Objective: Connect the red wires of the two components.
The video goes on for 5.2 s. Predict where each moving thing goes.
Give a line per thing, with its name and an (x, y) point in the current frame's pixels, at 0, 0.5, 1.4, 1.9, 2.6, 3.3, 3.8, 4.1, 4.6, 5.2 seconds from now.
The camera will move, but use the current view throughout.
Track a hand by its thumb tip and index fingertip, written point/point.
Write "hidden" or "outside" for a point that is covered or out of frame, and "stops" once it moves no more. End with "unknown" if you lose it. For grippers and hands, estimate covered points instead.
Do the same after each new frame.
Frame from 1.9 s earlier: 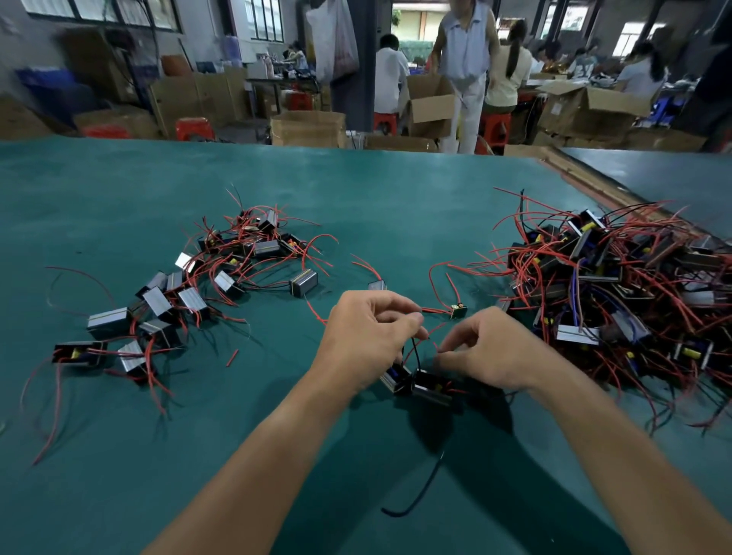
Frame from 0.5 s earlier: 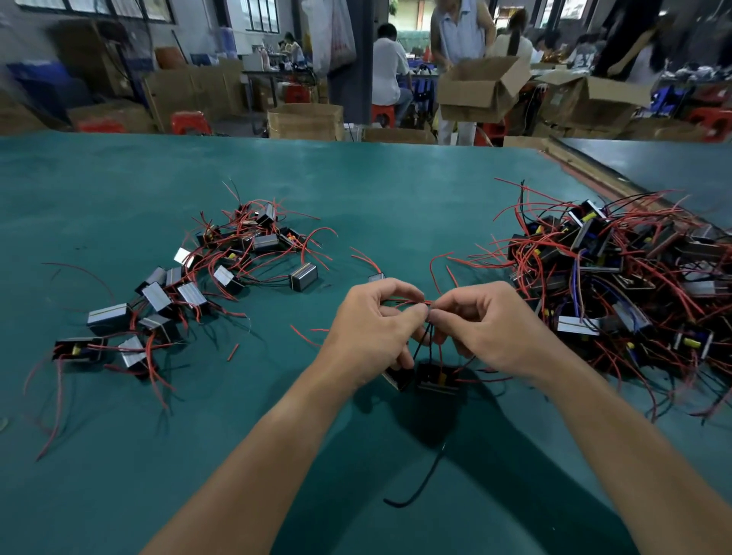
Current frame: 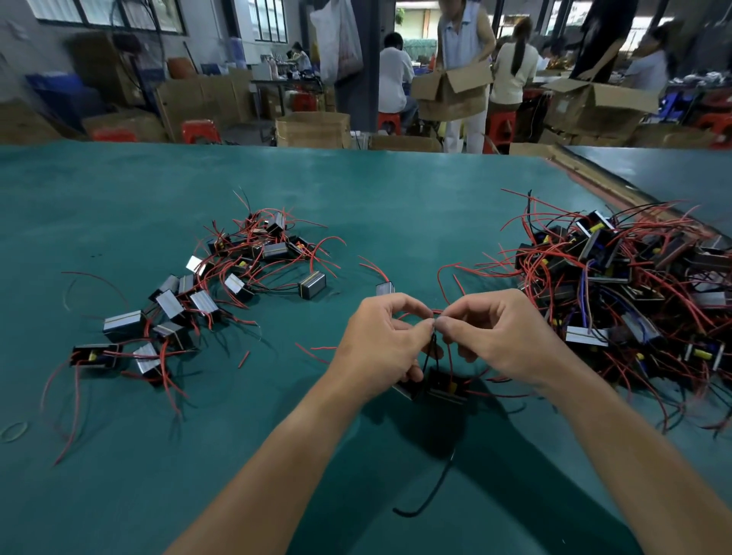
left hand: (433, 320)/(434, 319) (434, 332)/(439, 324) (454, 356)/(454, 328) (445, 338)/(449, 330) (439, 328)/(452, 323) (440, 334)/(451, 341) (437, 334)/(449, 348) (438, 334)/(447, 347) (442, 335)/(448, 342) (444, 333)/(447, 345)
right hand: (432, 321)/(437, 332) (433, 328)/(442, 334) (435, 330)/(450, 325) (437, 318)/(446, 321) (439, 315)/(453, 330) (442, 321)/(448, 327) (446, 331)/(440, 323) (444, 330)/(441, 323) (440, 322)/(452, 316) (444, 327)/(440, 334)

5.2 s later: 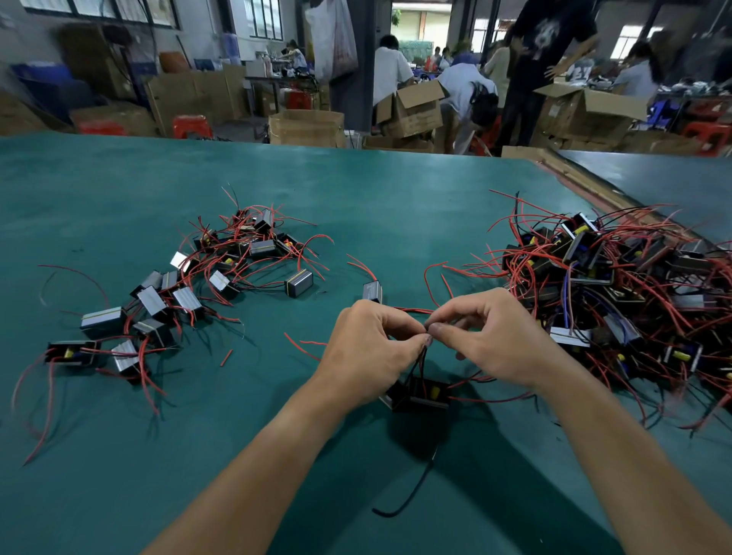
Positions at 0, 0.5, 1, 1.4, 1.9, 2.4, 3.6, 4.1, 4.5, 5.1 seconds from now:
black and silver component with red wires: (395, 396) (396, 398) (398, 400) (393, 399) (398, 400) (397, 400) (395, 400) (395, 399) (398, 400) (587, 220)
black and silver component with red wires: (429, 394) (429, 393) (429, 395) (428, 393) (429, 396) (430, 394) (429, 393) (430, 394) (429, 395) (631, 176)
left hand: (427, 333)/(430, 345) (426, 336)/(429, 340) (431, 338)/(432, 343) (422, 333)/(424, 343) (427, 336)/(427, 347) (424, 334)/(425, 344) (417, 333)/(417, 345) (423, 334)/(426, 341) (431, 336)/(433, 343) (380, 281)/(369, 272)
right hand: (427, 327)/(423, 334) (429, 330)/(432, 338) (431, 332)/(440, 353) (427, 336)/(422, 332) (425, 327)/(433, 332) (429, 336)/(434, 350) (423, 334)/(422, 326) (427, 337)/(433, 348) (436, 336)/(451, 350) (587, 247)/(615, 215)

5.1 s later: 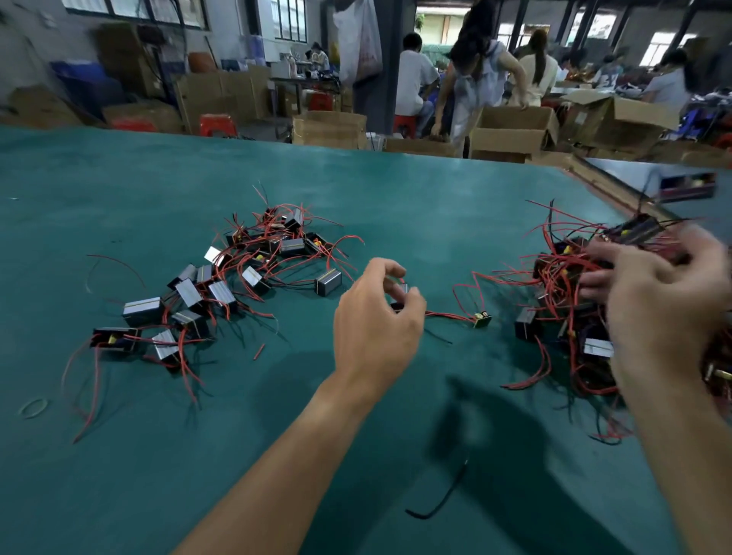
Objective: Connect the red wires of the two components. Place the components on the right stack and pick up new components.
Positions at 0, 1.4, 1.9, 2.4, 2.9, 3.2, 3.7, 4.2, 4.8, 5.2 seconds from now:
black and silver component with red wires: (400, 293) (400, 293) (400, 293) (399, 295) (442, 320) (469, 296) (456, 329) (472, 378) (471, 376) (473, 366)
black and silver component with red wires: hidden (369, 315) (310, 271) (363, 304) (376, 320) (373, 319) (377, 328) (361, 362) (365, 369) (367, 374)
left hand: (417, 283)/(407, 274) (377, 310)/(349, 288) (313, 282)/(310, 269) (361, 308)/(357, 301) (367, 310)/(372, 291) (365, 291)/(327, 277) (367, 307)/(365, 296) (376, 312)/(362, 284) (349, 327)/(342, 294) (406, 341)/(397, 311)
right hand: (636, 257)/(666, 226) (460, 339)/(458, 348) (461, 341)/(458, 352) (394, 303)/(402, 279) (433, 329)/(435, 309) (453, 308)/(456, 294) (457, 355)/(460, 329) (462, 336)/(463, 339) (453, 347)/(469, 325) (459, 324)/(462, 307)

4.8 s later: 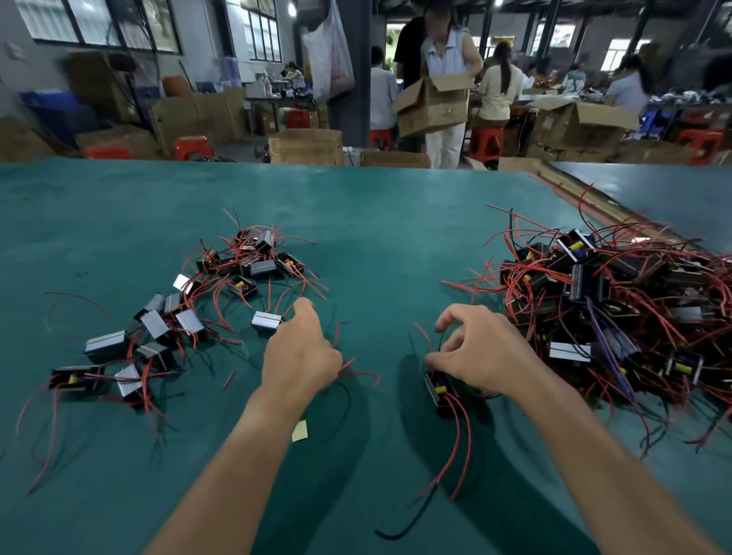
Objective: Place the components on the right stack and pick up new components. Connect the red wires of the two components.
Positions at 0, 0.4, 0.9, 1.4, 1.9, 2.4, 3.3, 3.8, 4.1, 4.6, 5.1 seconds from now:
black and silver component with red wires: (440, 389) (442, 378) (441, 374) (439, 375) (444, 383) (442, 384) (443, 399) stops
black and silver component with red wires: (336, 389) (338, 394) (332, 393) (342, 408) (351, 407) (349, 401) (346, 404) (348, 408) (350, 412) (354, 404) (354, 406)
left hand: (320, 347)/(311, 314) (376, 358)/(365, 328) (353, 326)/(363, 315) (410, 370)/(394, 353) (401, 343)/(398, 337) (400, 330)/(397, 334) (403, 333)/(408, 335) (407, 345)/(413, 347) (412, 346)/(415, 351) (398, 325)/(401, 330) (405, 332)/(412, 336)
right hand: (423, 360)/(437, 337) (427, 337)/(429, 320) (436, 321)/(435, 305) (435, 308)/(432, 305) (410, 335)/(412, 342) (404, 339)/(400, 331) (402, 346)/(410, 338) (406, 331)/(408, 334) (410, 333)/(414, 341) (412, 345)/(414, 348) (409, 344)/(420, 336)

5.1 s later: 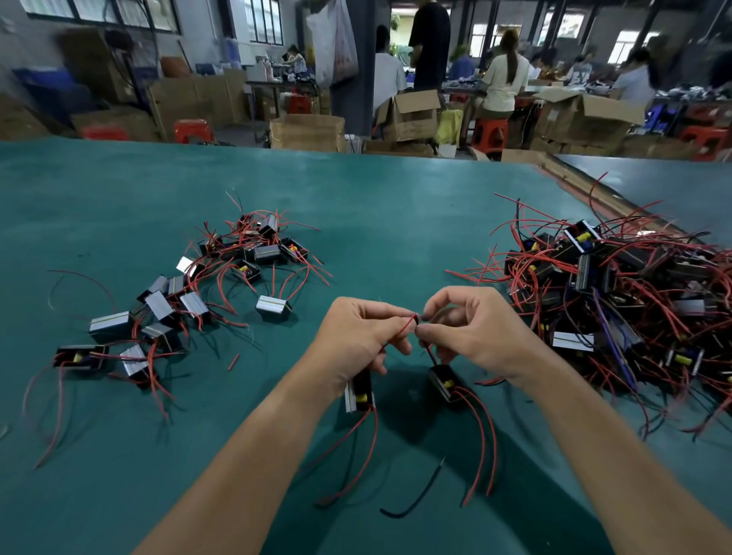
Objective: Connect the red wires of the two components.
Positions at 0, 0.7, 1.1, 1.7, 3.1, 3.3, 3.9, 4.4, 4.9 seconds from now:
black and silver component with red wires: (445, 383) (446, 382) (446, 382) (439, 399) (442, 400) (439, 399) (440, 399) (433, 393) (434, 379)
black and silver component with red wires: (358, 390) (355, 391) (353, 392) (352, 398) hidden hidden hidden (342, 393) (347, 382)
left hand: (410, 318)/(417, 323) (412, 320)/(419, 329) (412, 326)/(419, 338) (421, 346)/(423, 360) (422, 329)/(423, 346) (431, 333)/(429, 341) (432, 338)/(431, 357) (411, 311)/(408, 328) (397, 310)/(395, 316)
right hand: (413, 330)/(426, 323) (418, 327)/(413, 323) (420, 326)/(423, 332) (420, 343)/(427, 345) (421, 329)/(423, 337) (430, 337)/(438, 349) (427, 335)/(435, 343) (417, 332)/(425, 344) (416, 344)/(426, 349)

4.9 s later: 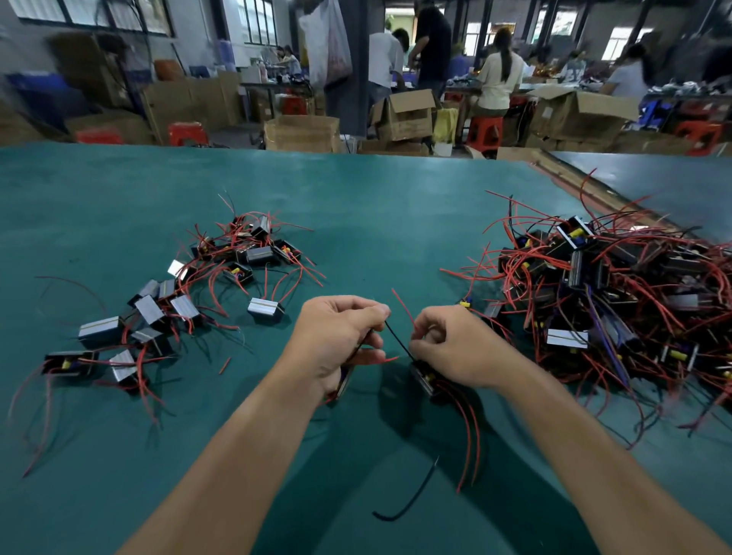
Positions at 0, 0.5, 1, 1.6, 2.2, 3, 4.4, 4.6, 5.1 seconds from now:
black and silver component with red wires: (428, 379) (420, 368) (443, 367) (436, 369) (435, 367) (432, 370) stops
black and silver component with red wires: (339, 383) (341, 379) (341, 383) (342, 379) (346, 382) (346, 392) stops
left hand: (389, 310)/(387, 316) (371, 299)/(376, 308) (385, 310)/(387, 311) (382, 304)/(377, 305) (408, 333)/(388, 330) (413, 327)/(414, 320) (402, 308)/(409, 313) (405, 310)/(414, 319) (408, 313)/(415, 327)
right hand: (409, 344)/(419, 349) (417, 301)/(419, 317) (446, 280)/(438, 295) (432, 293)/(429, 298) (423, 310)/(425, 302) (414, 319)/(415, 310) (407, 322)/(412, 333) (405, 325)/(409, 333) (402, 332)/(416, 341)

